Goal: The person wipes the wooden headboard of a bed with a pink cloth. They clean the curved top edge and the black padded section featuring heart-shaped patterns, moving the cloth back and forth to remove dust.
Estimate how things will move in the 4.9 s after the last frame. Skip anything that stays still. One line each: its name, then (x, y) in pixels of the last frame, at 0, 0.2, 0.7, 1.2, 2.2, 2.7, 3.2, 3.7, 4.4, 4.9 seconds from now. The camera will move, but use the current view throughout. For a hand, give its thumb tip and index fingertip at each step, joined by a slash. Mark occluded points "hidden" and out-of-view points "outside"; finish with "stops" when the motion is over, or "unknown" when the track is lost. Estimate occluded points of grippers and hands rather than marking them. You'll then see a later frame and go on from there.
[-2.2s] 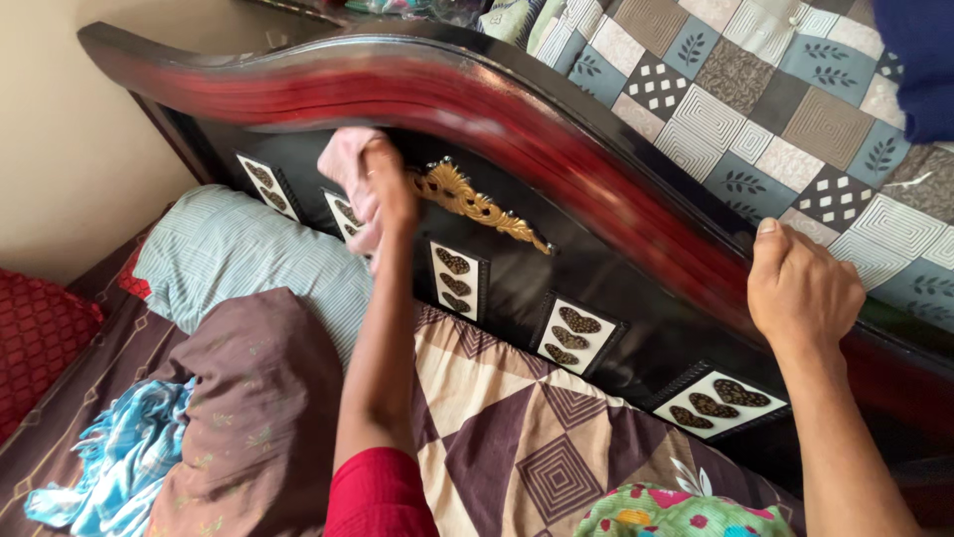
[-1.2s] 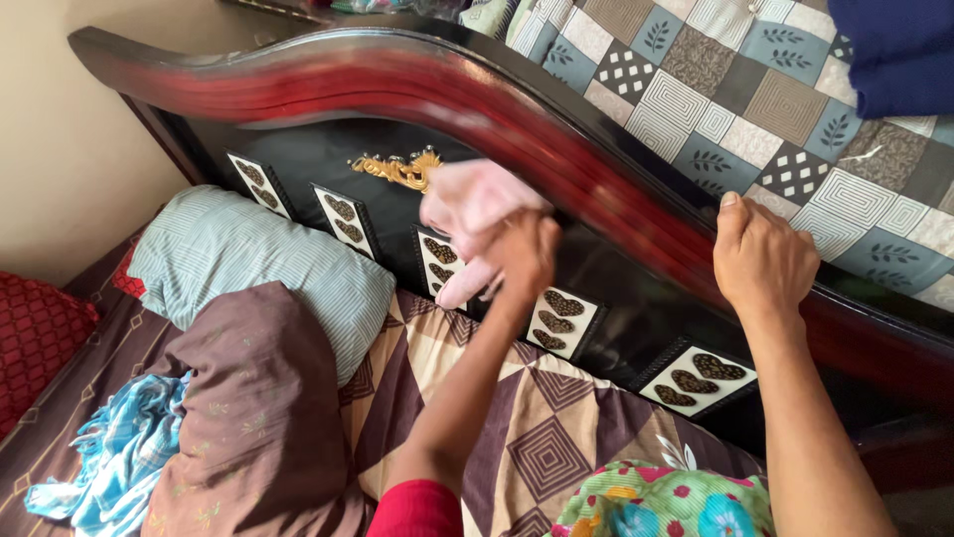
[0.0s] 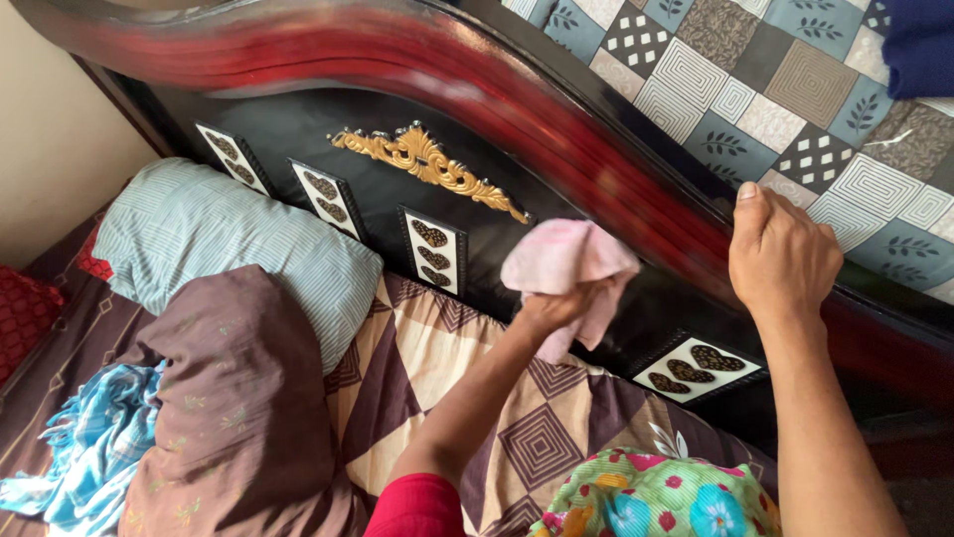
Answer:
pink cloth: (569, 268) (505, 217) (534, 249) (415, 179) (337, 171) (330, 162) (312, 184) (372, 216) (318, 146) (365, 164)
left hand: (594, 254)/(590, 233) (550, 221)/(542, 207) (561, 266)/(559, 243) (468, 182)/(448, 165) (345, 137)/(331, 129) (338, 118)/(326, 108) (304, 153)/(285, 146) (407, 197)/(399, 192) (383, 148)/(367, 133) (403, 148)/(392, 141)
right hand: (755, 191)/(749, 226) (755, 196)/(749, 224) (754, 201)/(749, 220) (757, 203)/(756, 221) (760, 194)/(755, 220) (753, 198)/(753, 207) (751, 182)/(745, 184) (761, 187)/(757, 214) stops

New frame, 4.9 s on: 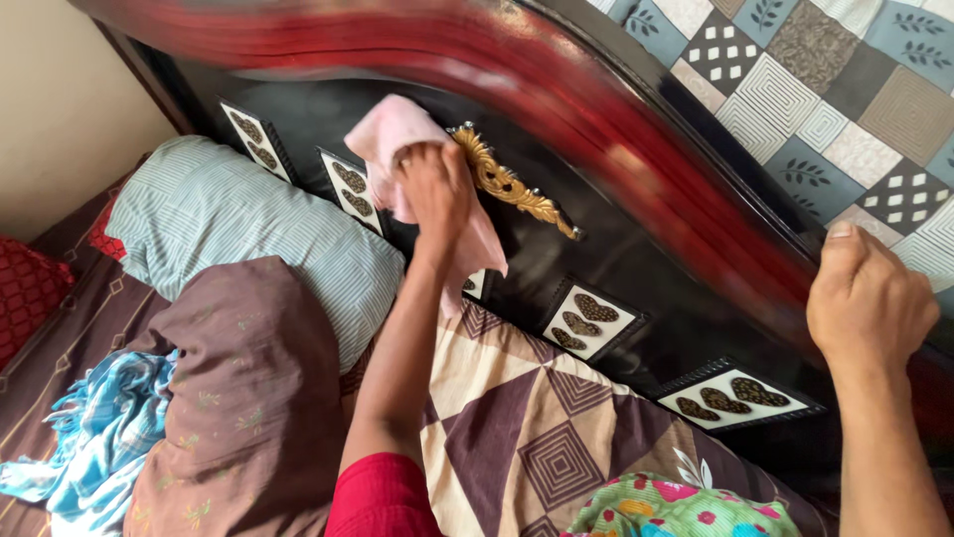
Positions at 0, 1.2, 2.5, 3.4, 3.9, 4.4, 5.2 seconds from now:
pink cloth: (408, 161) (508, 204) (411, 218) (406, 192) (531, 250) (520, 243) (489, 225)
left hand: (451, 148)/(438, 138) (576, 209)/(565, 190) (411, 188)/(400, 180) (451, 186)/(442, 174) (594, 252)/(580, 226) (579, 242)/(577, 249) (548, 229)/(527, 214)
right hand: (850, 230)/(836, 248) (855, 238)/(834, 251) (864, 216)/(846, 227) (853, 220)/(835, 236) (871, 231)/(844, 246) (865, 228)/(836, 250) (858, 219)/(829, 233)

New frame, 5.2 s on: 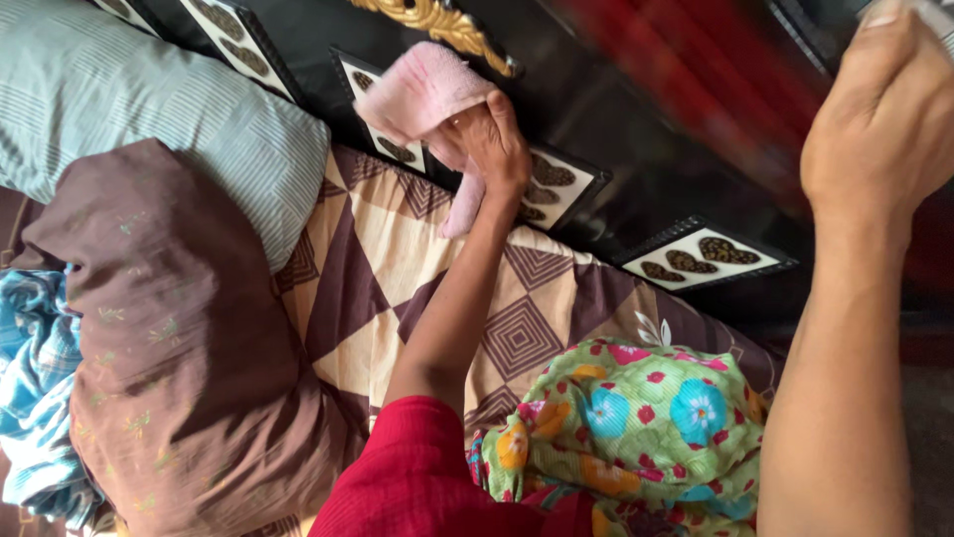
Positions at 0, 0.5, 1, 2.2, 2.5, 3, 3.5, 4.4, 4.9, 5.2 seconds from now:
pink cloth: (428, 104) (438, 178) (447, 149) (508, 149) (372, 53) (548, 141) (430, 4) (586, 204) (550, 227) (577, 213)
left hand: (499, 102)/(474, 84) (467, 157)/(459, 154) (514, 132)/(520, 159) (593, 170)/(576, 153) (431, 46)/(410, 37) (642, 174)/(610, 131) outside (627, 213)/(623, 205) (596, 261)/(594, 251) (602, 224)/(602, 221)

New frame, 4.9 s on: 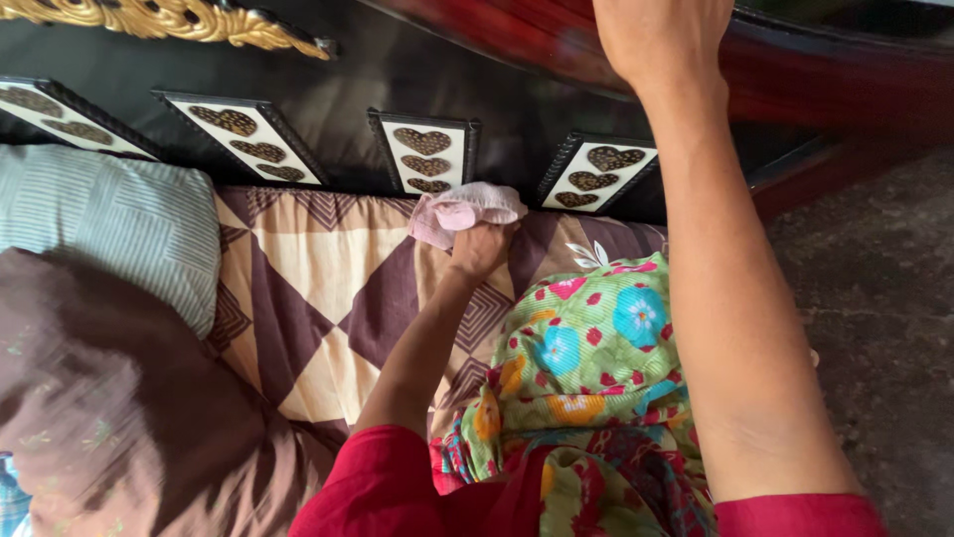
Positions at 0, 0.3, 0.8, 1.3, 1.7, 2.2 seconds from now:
pink cloth: (464, 212) (475, 189) (519, 188) (489, 165) (439, 144) (624, 210)
left hand: (515, 228)/(511, 219) (500, 192)/(500, 189) (556, 183)/(553, 173) (513, 167)/(507, 146) (527, 148)/(515, 120) (700, 213)/(717, 189)

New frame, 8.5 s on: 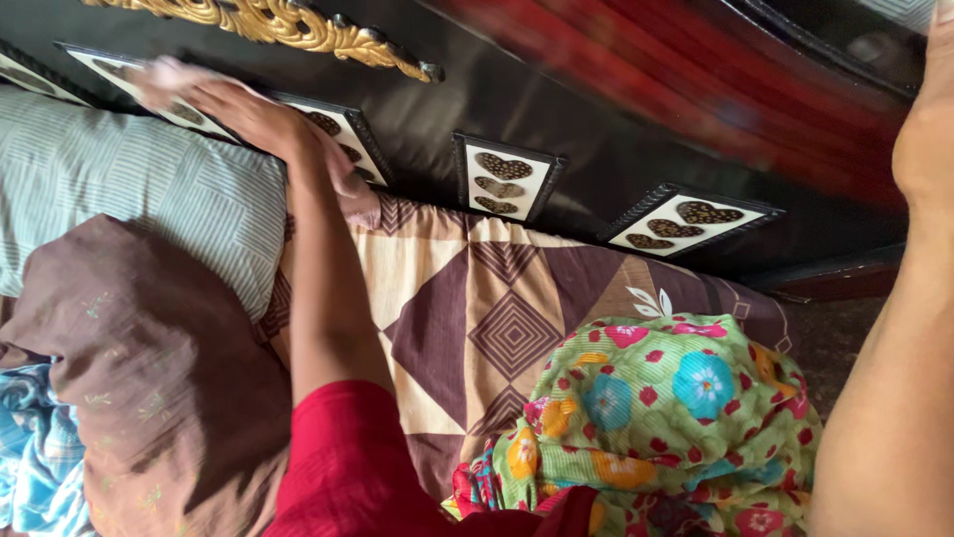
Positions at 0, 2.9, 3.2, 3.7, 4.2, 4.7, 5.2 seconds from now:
pink cloth: (246, 116) (604, 268) (630, 274) (780, 330) outside outside outside
left hand: (228, 80)/(181, 76) (680, 303)/(707, 285) (683, 318)/(709, 291) (908, 341)/(927, 333) (890, 313)/(866, 271) (906, 319)/(871, 271) (899, 341)/(839, 283)

